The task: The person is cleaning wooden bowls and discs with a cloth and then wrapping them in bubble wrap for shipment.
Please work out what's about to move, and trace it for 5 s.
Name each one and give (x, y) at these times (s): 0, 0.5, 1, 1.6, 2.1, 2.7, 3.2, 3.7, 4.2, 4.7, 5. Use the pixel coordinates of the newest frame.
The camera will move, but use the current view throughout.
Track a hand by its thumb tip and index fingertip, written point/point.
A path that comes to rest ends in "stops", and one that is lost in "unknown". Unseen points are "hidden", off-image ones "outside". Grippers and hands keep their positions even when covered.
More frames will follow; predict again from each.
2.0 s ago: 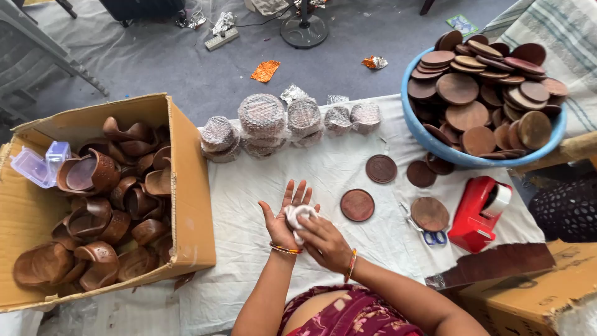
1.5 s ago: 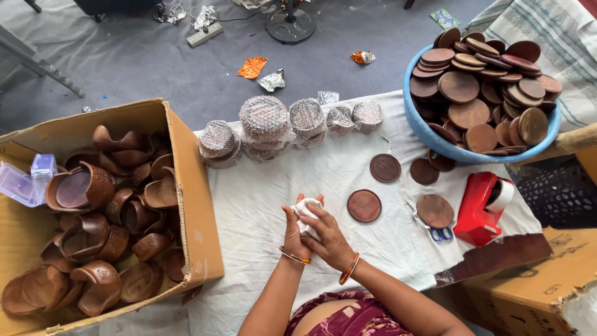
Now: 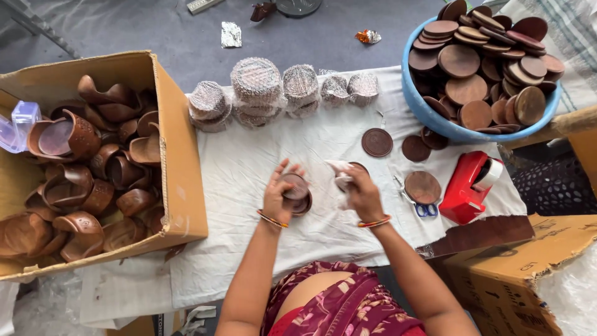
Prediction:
white cleaning cloth: (341, 175) (373, 191) (415, 145) (489, 100) (486, 120) (471, 123) (371, 166) (316, 197) (311, 194) (337, 183) (327, 189)
small round wooden coaster holder: (299, 203) (299, 203) (299, 203) (299, 203) (304, 197) (313, 182) stops
small wooden disc: (294, 187) (299, 195) (301, 197) (301, 197) (301, 197) (313, 182) stops
small wooden disc: hidden hidden hidden hidden hidden hidden hidden (319, 187) (322, 185) (340, 201) (329, 199)
small wooden disc: hidden hidden hidden hidden hidden (447, 126) (384, 162) (393, 172) stops
left hand: (291, 185)/(287, 160) (305, 196)/(291, 176) (304, 203)/(288, 181) (305, 205)/(290, 181) (305, 203)/(292, 180) (302, 179)/(304, 170) (337, 187)/(330, 175) (281, 173)/(317, 154) (280, 173)/(318, 155) (318, 182)/(336, 171) (322, 187)/(325, 174)
right hand: (351, 184)/(345, 169) (381, 194)/(377, 184) (414, 139)/(417, 134) (482, 95)/(506, 92) (496, 130)/(486, 117) (460, 135)/(459, 114) (373, 169)/(368, 158) (326, 224)/(320, 206) (322, 241)/(312, 198) (332, 180)/(341, 183) (330, 193)/(331, 186)

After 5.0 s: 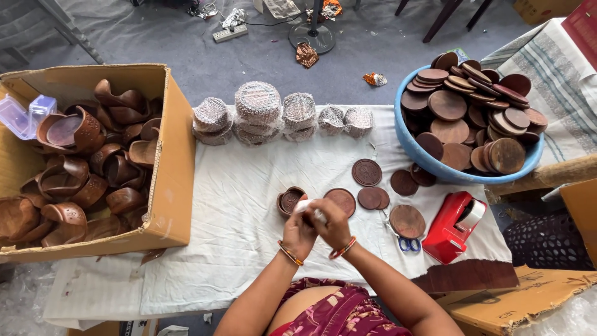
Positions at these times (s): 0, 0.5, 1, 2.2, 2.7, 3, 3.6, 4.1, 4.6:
white cleaning cloth: (307, 208) (292, 208) (303, 211) (288, 218) (296, 227) (302, 207) (296, 220) (287, 229) (298, 228)
small wooden disc: (309, 219) hidden hidden (297, 208) (289, 211) (297, 203) (292, 209) (287, 217) (288, 222)
left hand: (303, 206)/(308, 195) (278, 202)/(306, 190) (283, 205)/(316, 202) (271, 193)/(307, 188) (269, 196)/(297, 192) (282, 195)/(311, 191) (264, 191)/(300, 184) (270, 196)/(289, 189) (257, 200)/(296, 194)
right hand: (309, 212)/(311, 206) (293, 237)/(287, 205) (296, 206)/(303, 205) (293, 236)/(289, 222) (295, 238)/(295, 224) (308, 219)/(304, 202) (298, 233)/(296, 226) (291, 244)/(285, 234) (304, 236)/(300, 227)

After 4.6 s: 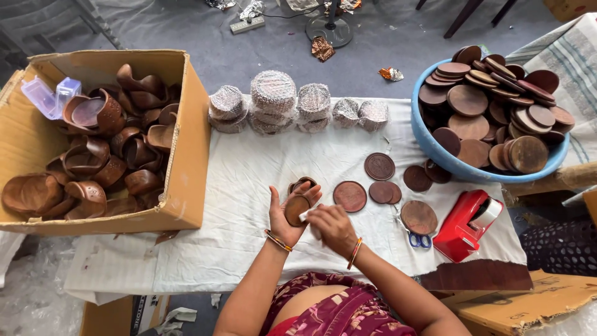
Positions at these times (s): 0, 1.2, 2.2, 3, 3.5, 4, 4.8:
white cleaning cloth: (307, 217) (344, 224) (375, 190) (336, 216) (320, 219) (320, 214) (323, 210)
small wooden disc: (297, 210) (302, 191) stops
small wooden disc: (381, 191) (381, 191) hidden (327, 210) (318, 194) (312, 196) (313, 192)
left hand: (267, 187)/(306, 183) (297, 188)/(296, 174) (306, 200)/(303, 180) (322, 196)/(325, 189) (307, 186)/(302, 171) (312, 187)/(315, 177) (315, 192)/(319, 179)
right hand: (312, 225)/(309, 216) (346, 214)/(343, 209) (370, 201)/(375, 185) (332, 199)/(330, 188) (323, 198)/(319, 195) (315, 198)/(325, 171) (321, 188)/(322, 177)

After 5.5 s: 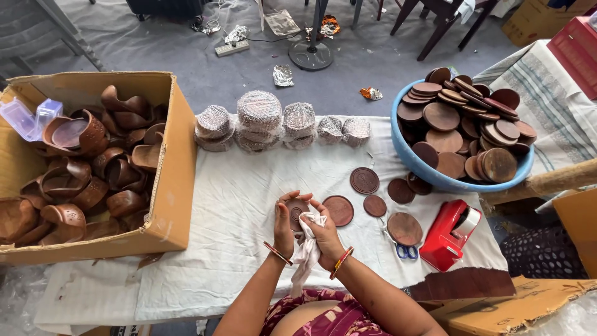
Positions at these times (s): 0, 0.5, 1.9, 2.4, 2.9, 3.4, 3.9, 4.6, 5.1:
white cleaning cloth: (309, 238) (311, 239) (320, 242) (321, 243) (313, 220) (317, 217) (333, 221) (364, 192) (364, 192)
small wooden disc: (297, 215) (298, 216) (309, 221) (300, 222) (292, 217) (294, 211) (296, 204) stops
left hand: (279, 203)/(297, 193) (277, 203)/(297, 198) (309, 217)/(314, 202) (279, 206)/(306, 206) (269, 203)/(297, 190) (303, 221)/(328, 220) (310, 222)/(288, 183) (307, 219)/(292, 191) (306, 217)/(291, 189)
right hand: (304, 215)/(309, 202) (301, 229)/(306, 202) (312, 209)/(307, 207) (306, 233)/(300, 202) (299, 234)/(287, 230) (312, 210)/(310, 207) (333, 206)/(334, 200) (390, 210)/(399, 189) (543, 328)/(571, 332)

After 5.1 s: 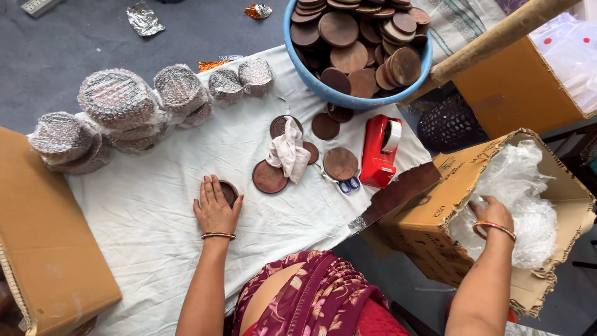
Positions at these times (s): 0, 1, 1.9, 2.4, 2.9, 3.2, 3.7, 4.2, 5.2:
clear bubble wrap sheet: hidden hidden (499, 163) (471, 182) (484, 198) (452, 204) (353, 173) (260, 214) (255, 225)
left hand: (242, 196)/(212, 175) (242, 194)/(212, 174) (255, 194)/(230, 164) (444, 212)/(452, 187) (449, 202)/(455, 191) (428, 194)/(435, 180) (325, 178)/(325, 152) (245, 219)/(235, 198) (249, 240)/(243, 239)
right hand: (471, 199)/(489, 192) (477, 191)/(499, 181) (475, 170)/(469, 160) (426, 209)/(429, 203) (428, 216)/(446, 214) (465, 212)/(486, 210) (388, 205)/(423, 181) (273, 222)/(259, 185) (243, 207)/(254, 204)

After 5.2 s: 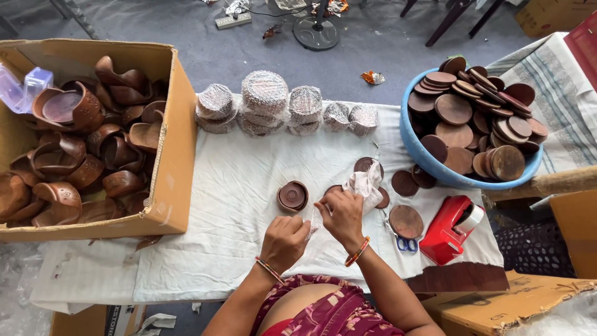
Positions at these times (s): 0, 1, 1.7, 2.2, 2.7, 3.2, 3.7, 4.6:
clear bubble wrap sheet: (319, 222) (323, 229) (318, 221) (323, 220) (330, 209) (301, 197) (283, 203) (293, 201)
left hand: (312, 230)/(308, 226) (316, 234)/(309, 230) (284, 205)/(276, 201) (331, 222)/(319, 203) (288, 210)/(285, 208) (269, 191)/(255, 171) (264, 184)/(255, 167) (295, 218)/(280, 185)
right hand: (314, 204)/(324, 206) (328, 200)/(324, 204) (366, 189)/(359, 181) (330, 210)/(329, 199) (373, 180)/(375, 179) (330, 169)/(334, 169) (292, 209)/(292, 177) (297, 216)/(301, 184)

